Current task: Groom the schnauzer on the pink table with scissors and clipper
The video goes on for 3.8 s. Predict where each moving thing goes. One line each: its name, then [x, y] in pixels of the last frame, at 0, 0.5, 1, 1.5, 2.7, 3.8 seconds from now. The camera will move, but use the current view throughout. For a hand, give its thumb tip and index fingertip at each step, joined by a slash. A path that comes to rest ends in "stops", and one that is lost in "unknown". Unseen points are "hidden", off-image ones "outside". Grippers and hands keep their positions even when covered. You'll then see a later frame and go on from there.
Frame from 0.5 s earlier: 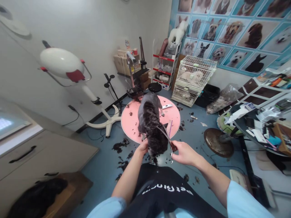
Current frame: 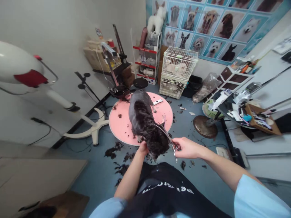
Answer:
silver grooming scissors: [170, 139] [167, 133] [167, 133] [169, 133] [164, 131] [161, 125]
right hand: [178, 152]/[176, 151] [184, 141]/[179, 139] [188, 137]/[182, 138] [187, 136]/[183, 137] [179, 141]/[176, 138] [177, 132]/[172, 129]

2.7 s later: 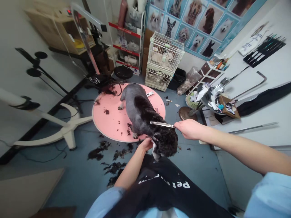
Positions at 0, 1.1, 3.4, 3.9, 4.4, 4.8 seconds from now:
silver grooming scissors: [166, 125] [163, 119] hidden [158, 120] [155, 116] [165, 139]
black and grey schnauzer: hidden [146, 119] hidden [147, 112] [147, 108] [149, 109]
right hand: [182, 132]/[179, 130] [179, 125]/[174, 122] unknown

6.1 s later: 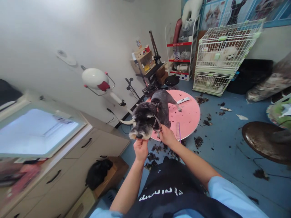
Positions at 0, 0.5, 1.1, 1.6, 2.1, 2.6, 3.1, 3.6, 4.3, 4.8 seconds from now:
silver grooming scissors: [159, 124] [157, 122] [160, 121] [160, 128] [159, 122] [158, 120] [157, 119] [157, 120] [175, 136] [177, 110]
left hand: [148, 137]/[148, 138] [148, 138]/[149, 139] [146, 138]/[149, 140] [144, 139]/[146, 139] [142, 139]/[144, 140] [141, 139]/[144, 140] [141, 139]/[144, 140] [142, 139]/[144, 140] [145, 138]/[147, 138] [154, 138]/[159, 140]
right hand: [161, 132]/[158, 127] [160, 132]/[157, 126] [159, 133]/[157, 129] [164, 134]/[162, 128] [167, 124]/[164, 120] [167, 122]/[163, 119] [166, 120]/[162, 119] [167, 120]/[163, 119] [170, 140]/[170, 139] [185, 121]/[178, 113]

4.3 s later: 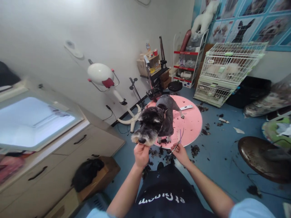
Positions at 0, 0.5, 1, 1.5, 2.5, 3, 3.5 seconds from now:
silver grooming scissors: [178, 144] [186, 118] [172, 122] [179, 117] [170, 118] [169, 121] [174, 118]
left hand: [149, 142]/[152, 143] [161, 144]/[165, 146] [165, 145]/[168, 147] [164, 145]/[166, 148] [163, 145]/[165, 150] stops
right hand: [172, 147]/[172, 145] [194, 130]/[186, 121] [193, 117]/[180, 112] [197, 113]/[185, 107] [186, 113]/[177, 108] [183, 120]/[173, 113] [191, 114]/[180, 108]

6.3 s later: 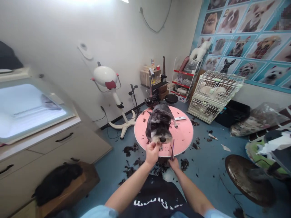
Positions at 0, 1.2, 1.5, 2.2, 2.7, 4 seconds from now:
silver grooming scissors: [172, 151] [187, 132] [180, 133] [170, 125] [171, 125] [175, 126]
right hand: [168, 159]/[170, 160] [178, 126]/[181, 132] [176, 138]/[177, 138] [171, 133]/[169, 129] [176, 132]/[172, 129] [180, 135]/[177, 133]

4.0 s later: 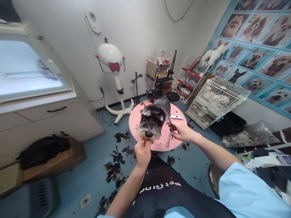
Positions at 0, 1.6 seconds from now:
silver grooming scissors: [170, 123] [167, 132]
right hand: [173, 133]/[170, 130] [160, 137]/[161, 136]

